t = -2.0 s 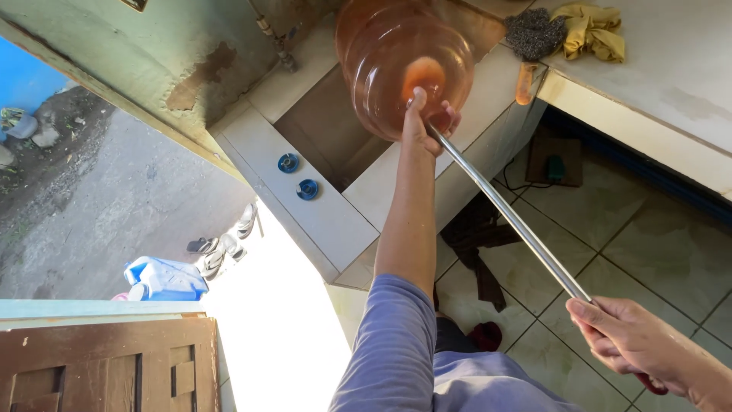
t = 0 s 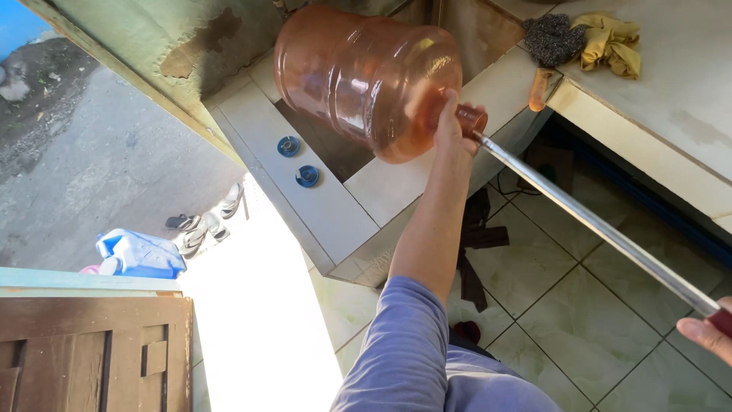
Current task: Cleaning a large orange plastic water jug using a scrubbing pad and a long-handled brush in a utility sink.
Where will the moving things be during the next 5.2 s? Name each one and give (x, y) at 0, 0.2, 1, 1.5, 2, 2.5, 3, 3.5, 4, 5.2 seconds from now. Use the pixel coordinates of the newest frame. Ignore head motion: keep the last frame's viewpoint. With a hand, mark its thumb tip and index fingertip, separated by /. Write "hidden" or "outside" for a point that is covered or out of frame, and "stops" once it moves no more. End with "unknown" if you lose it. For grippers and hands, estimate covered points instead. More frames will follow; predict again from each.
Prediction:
large orange plastic water jug: (368, 82) (371, 67) (384, 79) (413, 60) (385, 67) (404, 61) (375, 81) (409, 68) (387, 74) (377, 70)
long metal-handled brush with red grip: (578, 212) (564, 230) (580, 209) (536, 228) (553, 234) (571, 190) (553, 235) (586, 197) (550, 226) (560, 219)
left hand: (450, 87)/(456, 97) (444, 98)/(444, 106) (470, 83)/(474, 99) (434, 85)/(459, 83) (465, 94)/(468, 98) (452, 82)/(470, 98) (457, 106)/(456, 111) (461, 94)/(465, 100) (419, 111)/(444, 105) (461, 92)/(462, 99)
right hand: (684, 315)/(709, 325) (672, 340)/(695, 362) (691, 342)/(708, 354) (628, 338)/(640, 379) (643, 357)/(669, 382) (665, 318)/(693, 331) (657, 371)/(682, 388) (658, 360)/(685, 390) (651, 343)/(682, 372) (707, 355)/outside

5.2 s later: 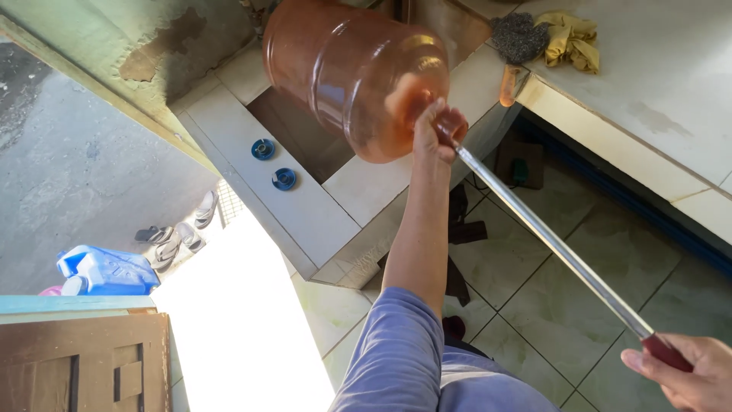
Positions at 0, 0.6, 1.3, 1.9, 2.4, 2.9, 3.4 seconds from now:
large orange plastic water jug: (357, 77) (378, 85) (372, 82) (377, 78) (361, 78) (379, 62) (344, 99)
long metal-handled brush with red grip: (538, 227) (559, 199) (545, 195) (536, 191) (551, 158) (515, 215) (537, 224)
left hand: (440, 101)/(442, 108) (439, 94)/(449, 106) (438, 92)/(442, 101) (410, 88)/(411, 94) (409, 82)/(420, 97) (441, 80)/(449, 92) (455, 116)/(448, 117)
right hand: (675, 358)/(700, 385) (626, 331)/(648, 342) unknown

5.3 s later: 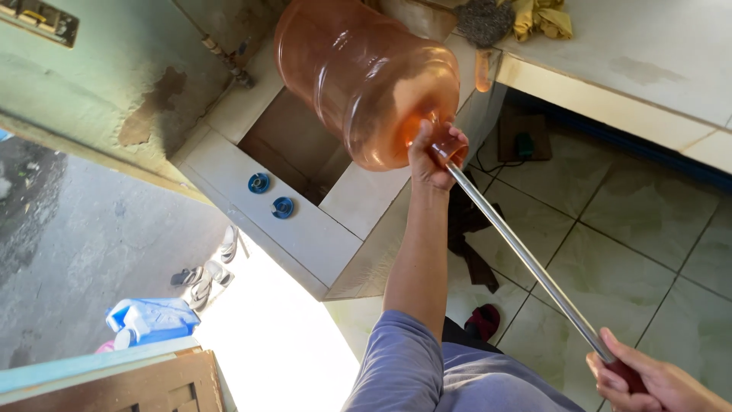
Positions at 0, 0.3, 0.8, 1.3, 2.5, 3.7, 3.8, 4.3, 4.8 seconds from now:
large orange plastic water jug: (371, 80) (368, 68) (350, 108) (370, 57) (356, 104) (374, 85) (374, 91) (340, 93) (390, 87)
long metal-handled brush with red grip: (512, 243) (555, 169) (532, 199) (545, 210) (550, 198) (534, 199) (533, 199) (501, 230) (518, 222)
left hand: (431, 117)/(443, 118) (406, 65)/(433, 70) (423, 87)/(431, 91) (444, 96)/(447, 97) (408, 101)/(423, 99) (429, 97)/(435, 107) (422, 92)/(429, 101) (411, 125)/(418, 122) (405, 115)/(434, 111)
right hand: (608, 328)/(618, 377) (648, 271)/(684, 298) (653, 320)/(672, 347) (653, 328)/(670, 367) (671, 300)/(679, 295) unknown

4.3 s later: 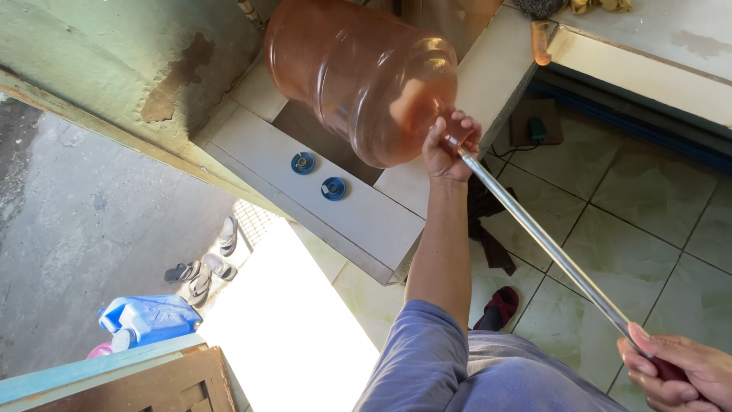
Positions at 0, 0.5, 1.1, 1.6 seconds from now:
large orange plastic water jug: (364, 78) (423, 72) (433, 112) (453, 119)
long metal-handled brush with red grip: (532, 227) (555, 220) (520, 184) (504, 202)
left hand: (442, 114)/(448, 112) (440, 104)/(470, 99) (430, 139)/(493, 148) (437, 164)/(486, 173)
right hand: (641, 324)/(655, 368) (636, 296)/(622, 310) (633, 379)/(508, 246) (508, 339)/(494, 283)

